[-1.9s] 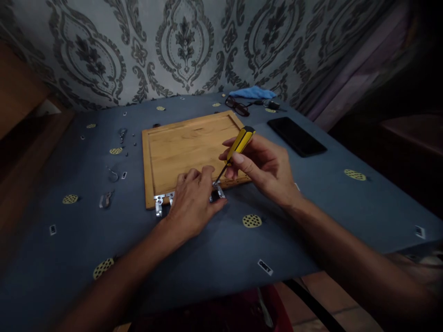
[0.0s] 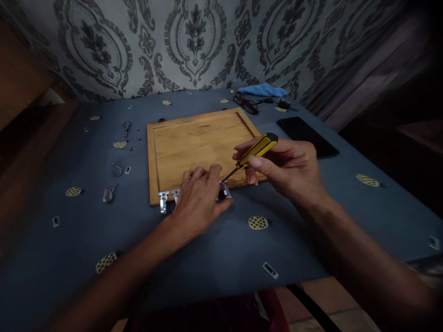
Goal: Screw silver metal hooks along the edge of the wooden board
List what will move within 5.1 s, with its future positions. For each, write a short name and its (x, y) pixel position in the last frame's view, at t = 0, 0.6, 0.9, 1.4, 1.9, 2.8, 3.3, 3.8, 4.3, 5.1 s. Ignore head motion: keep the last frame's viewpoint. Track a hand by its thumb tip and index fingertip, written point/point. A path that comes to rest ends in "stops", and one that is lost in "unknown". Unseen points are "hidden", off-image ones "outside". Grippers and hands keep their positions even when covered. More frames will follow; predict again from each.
yellow and black screwdriver: (252, 154) (263, 150) (259, 153) (260, 152) (258, 153) (237, 152) (251, 154) (262, 149) (255, 151) (253, 156)
right hand: (243, 158)/(237, 150) (248, 150)/(254, 152) (243, 153)/(250, 156) (242, 155)/(250, 156) (240, 157)/(248, 158) (227, 164)/(222, 150) (236, 165)/(233, 148) (244, 153)/(249, 154) (234, 160)/(245, 158) (234, 167)/(242, 157)

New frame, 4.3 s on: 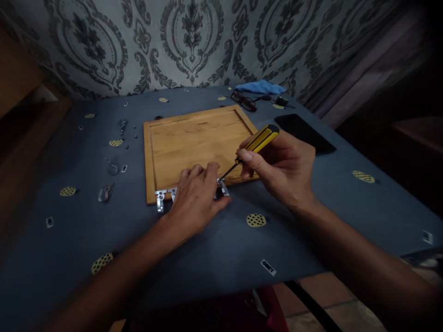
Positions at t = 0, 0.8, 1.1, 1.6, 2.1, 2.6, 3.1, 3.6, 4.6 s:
yellow and black screwdriver: (252, 148) (250, 152) (247, 151) (262, 143) (252, 149) (246, 149) (247, 150) (264, 144) (248, 152)
right hand: (231, 156)/(242, 154) (231, 163)/(239, 154) (236, 160)/(230, 144) (242, 146)/(253, 150) (231, 161)/(244, 154) (238, 154)/(230, 145) (236, 161)/(232, 144) (242, 151)/(254, 149) (234, 162)/(235, 154)

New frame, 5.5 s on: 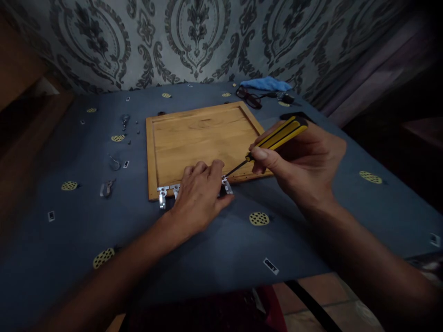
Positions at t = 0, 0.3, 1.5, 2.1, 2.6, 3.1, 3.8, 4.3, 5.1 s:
yellow and black screwdriver: (270, 142) (263, 145) (272, 142) (257, 147) (252, 147) (257, 149) (258, 149) (256, 149) (249, 149)
right hand: (241, 157)/(255, 148) (237, 159)/(249, 152) (242, 155)/(260, 150) (232, 162)/(248, 157) (240, 158)/(237, 147) (230, 161)/(254, 159) (233, 160)/(255, 159) (231, 162)/(251, 159) (234, 164)/(231, 154)

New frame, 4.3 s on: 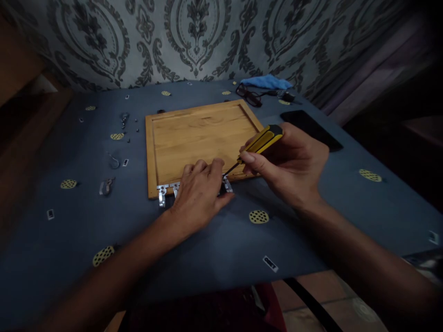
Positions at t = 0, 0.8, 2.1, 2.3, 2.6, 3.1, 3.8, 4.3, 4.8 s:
yellow and black screwdriver: (256, 147) (250, 146) (257, 149) (278, 136) (263, 144) (258, 151) (255, 149) (272, 140) (258, 146)
right hand: (232, 159)/(252, 156) (234, 162)/(231, 151) (228, 164)/(245, 162) (245, 146)/(259, 147) (234, 156)/(251, 155) (231, 165)/(248, 167) (233, 163)/(234, 155) (237, 149)/(251, 150) (230, 158)/(244, 153)

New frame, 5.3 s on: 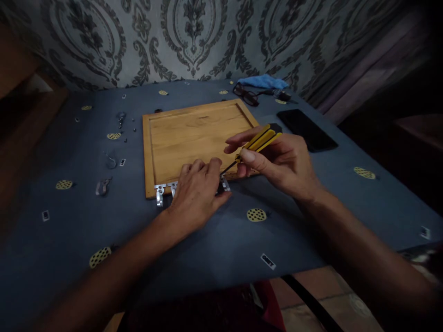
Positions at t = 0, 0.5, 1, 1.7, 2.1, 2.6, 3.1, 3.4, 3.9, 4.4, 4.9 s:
yellow and black screwdriver: (253, 147) (251, 148) (276, 134) (255, 145) (252, 146) (254, 145) (256, 145) (253, 144) stops
right hand: (234, 155)/(226, 144) (227, 163)/(234, 156) (249, 137)/(254, 142) (230, 156)/(238, 150) (228, 159)/(234, 152) (231, 159)/(229, 151) (230, 156)/(233, 143) (242, 149)/(234, 138) (228, 158)/(249, 154) (233, 157)/(234, 145) (234, 153)/(240, 146)

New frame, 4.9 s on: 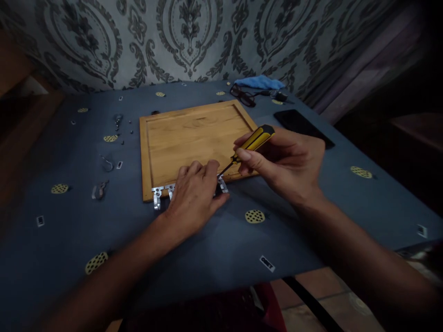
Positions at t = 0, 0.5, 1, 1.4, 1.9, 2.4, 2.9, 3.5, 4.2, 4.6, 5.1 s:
yellow and black screwdriver: (248, 147) (256, 142) (252, 145) (245, 166) (247, 149) (249, 148) (267, 134) (255, 138) (249, 144) (251, 141) (247, 145)
right hand: (231, 155)/(237, 148) (233, 149)/(242, 147) (229, 156)/(237, 150) (222, 181)/(230, 174) (228, 162)/(229, 151) (235, 161)/(230, 147) (254, 133)/(250, 120) (240, 141)/(242, 135) (234, 153)/(233, 142) (236, 149)/(235, 140) (236, 158)/(230, 144)

